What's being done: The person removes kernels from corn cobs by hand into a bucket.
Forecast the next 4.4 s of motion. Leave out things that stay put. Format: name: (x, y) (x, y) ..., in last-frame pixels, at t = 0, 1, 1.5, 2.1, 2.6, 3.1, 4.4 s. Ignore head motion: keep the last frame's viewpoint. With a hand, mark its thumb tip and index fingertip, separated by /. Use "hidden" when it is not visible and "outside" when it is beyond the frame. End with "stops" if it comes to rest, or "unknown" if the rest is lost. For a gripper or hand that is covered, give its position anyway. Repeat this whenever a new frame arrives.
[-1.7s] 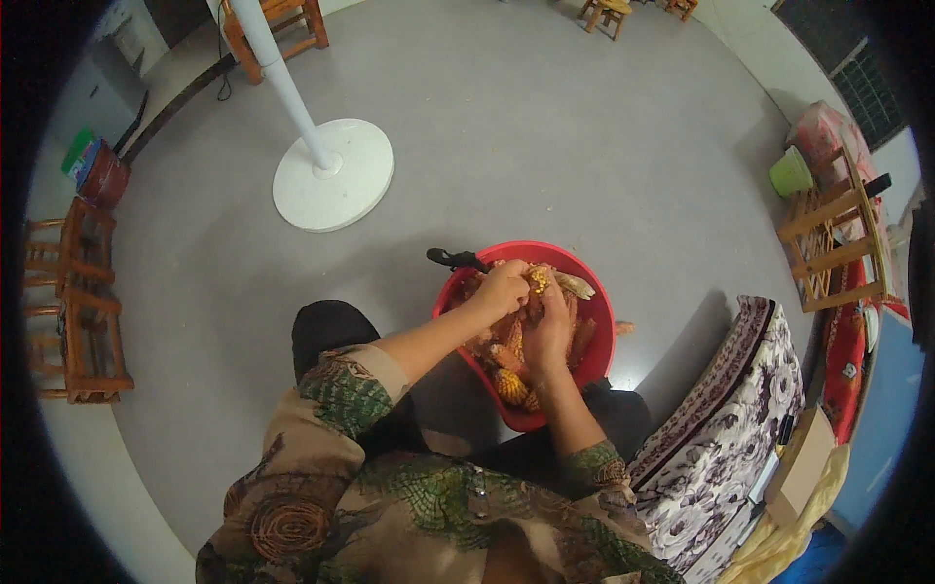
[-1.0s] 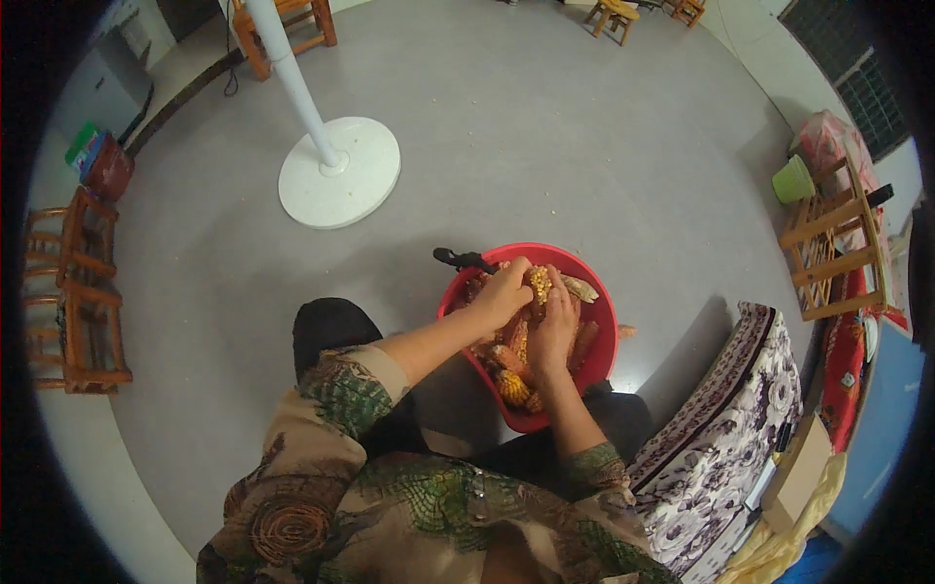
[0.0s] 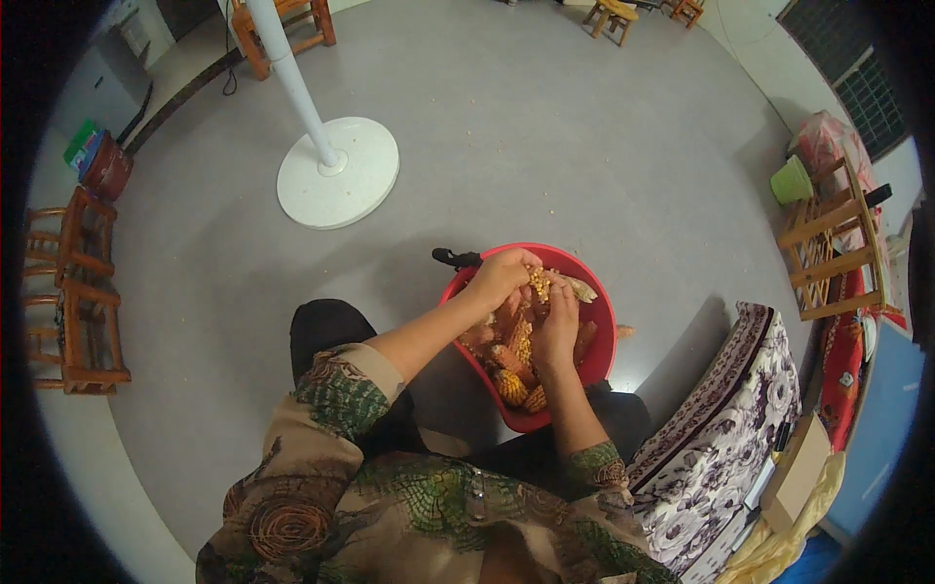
left hand: (530, 272)/(538, 270) (537, 268)/(543, 265) (532, 269)/(539, 265) (530, 267)/(535, 263) (532, 273)/(536, 272) (530, 281)/(533, 277) (528, 307)/(541, 274)
right hand: (556, 286)/(546, 275) (554, 284)/(544, 276) (540, 291)/(538, 284) (541, 292)/(539, 286) (546, 287)/(541, 278) (538, 290)/(538, 281) (549, 284)/(547, 272)

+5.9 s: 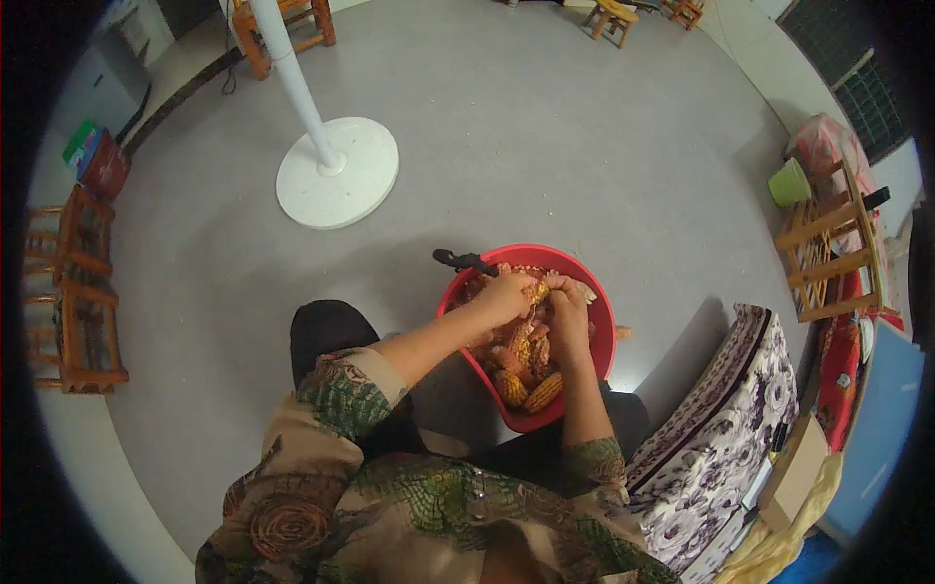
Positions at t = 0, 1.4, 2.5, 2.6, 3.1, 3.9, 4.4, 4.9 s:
left hand: (522, 310)/(532, 296) (540, 301)/(546, 297) (524, 299)/(538, 282) (522, 295)/(537, 279) (517, 303)/(531, 288) (533, 300)/(527, 279) (536, 286)/(527, 289) (535, 299)/(526, 276)
right hand: (552, 293)/(545, 284) (562, 283)/(560, 279) (552, 291)/(550, 284) (556, 287)/(551, 282) (560, 285)/(557, 280) (552, 290)/(548, 273) (554, 294)/(555, 266) (559, 283)/(563, 263)

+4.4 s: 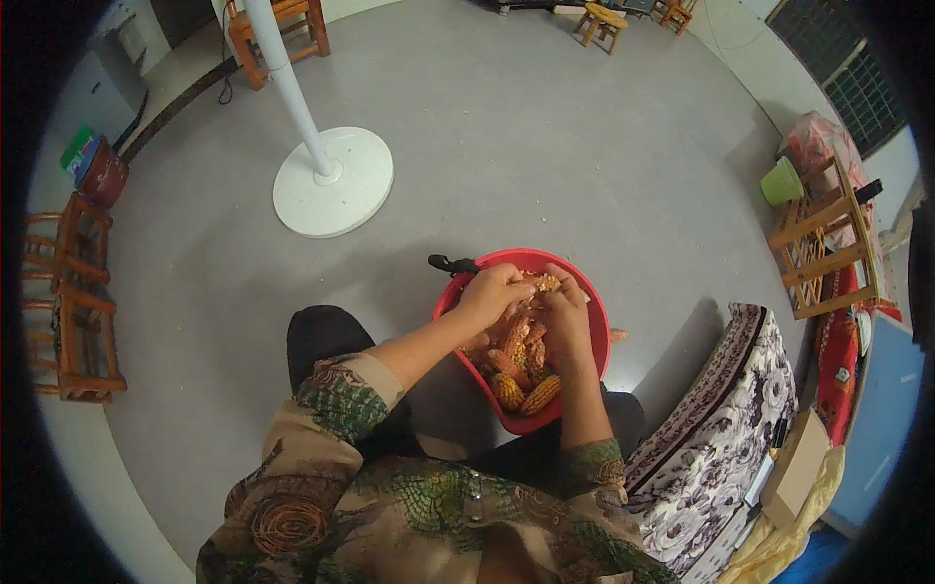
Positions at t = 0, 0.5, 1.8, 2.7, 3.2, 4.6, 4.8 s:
full yellow corn cob: (507, 391) (507, 391) (505, 389) (557, 347) (547, 289) (571, 301) (539, 288)
left hand: (531, 289)/(522, 292) (530, 302)/(521, 280) (490, 287)/(485, 279) (532, 369)/(553, 329) (552, 303)/(543, 279) (540, 259)/(548, 264) (536, 262)/(534, 256)
right hand: (549, 297)/(549, 269) (554, 285)/(557, 266) (495, 387)/(493, 374) (560, 349)/(581, 334) (553, 358)/(555, 352) (587, 312)/(577, 296) (548, 324)/(549, 279)

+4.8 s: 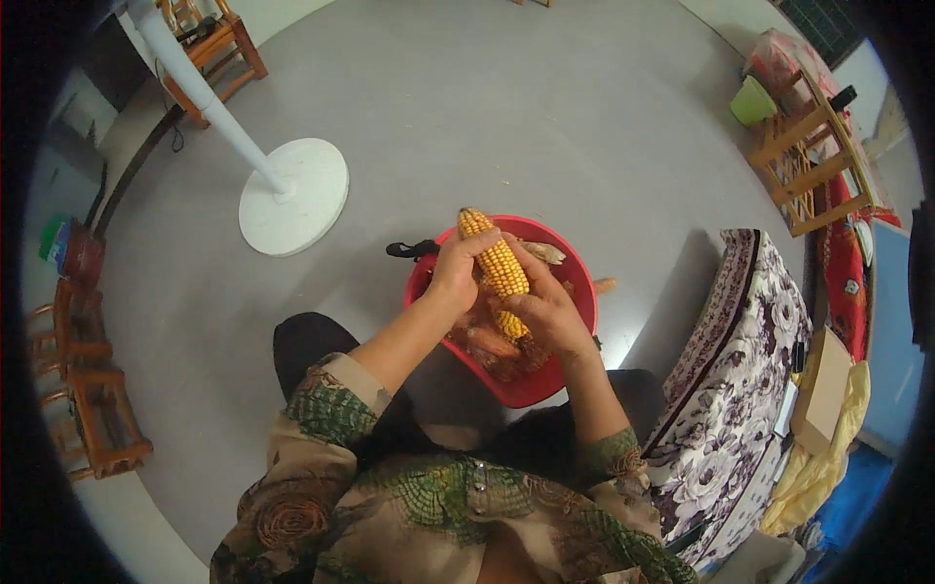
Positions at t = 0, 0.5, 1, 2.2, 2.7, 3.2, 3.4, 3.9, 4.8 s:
full yellow corn cob: (494, 255) (450, 243) (455, 246) (451, 248) (447, 243) (449, 242) (457, 251) (447, 246) (461, 251)
left hand: (493, 229)/(492, 224) (452, 219)/(439, 216) (470, 229)/(448, 217) (462, 229)/(442, 221) (456, 224)/(439, 216) (463, 228)/(446, 216) (476, 239)/(457, 222) (461, 226)/(442, 217) (479, 235)/(462, 222)
right hand: (516, 291)/(511, 244) (482, 282)/(481, 247) (483, 285)/(472, 256) (485, 280)/(472, 254) (487, 275)/(469, 266) (484, 268)/(468, 266) (482, 275)/(466, 271) (482, 272)/(465, 263) (485, 286)/(475, 257)

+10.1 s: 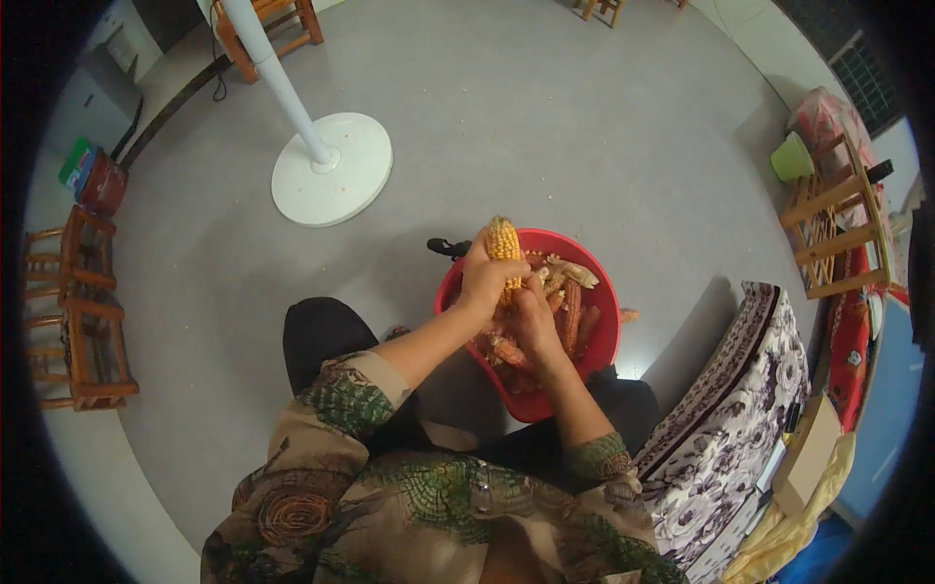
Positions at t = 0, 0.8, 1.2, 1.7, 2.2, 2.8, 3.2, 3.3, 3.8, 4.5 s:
full yellow corn cob: (504, 260) (518, 266) (523, 257) (538, 279) stops
left hand: (525, 262)/(513, 237) (532, 275)/(525, 246) (518, 250)/(519, 231) (537, 308)/(541, 262) (530, 311)/(535, 270) (527, 308)/(532, 261) (525, 308)/(536, 261) (527, 307)/(536, 260) (518, 306)/(532, 262) (528, 310)/(532, 260)
right hand: (520, 291)/(511, 272) (532, 275)/(512, 270) (559, 267)/(547, 257) (568, 274)/(562, 250) (559, 279)/(556, 250) (562, 276)/(551, 251) (557, 278)/(547, 258) (556, 278)/(548, 258) (551, 280)/(545, 257) (558, 274)/(550, 256)

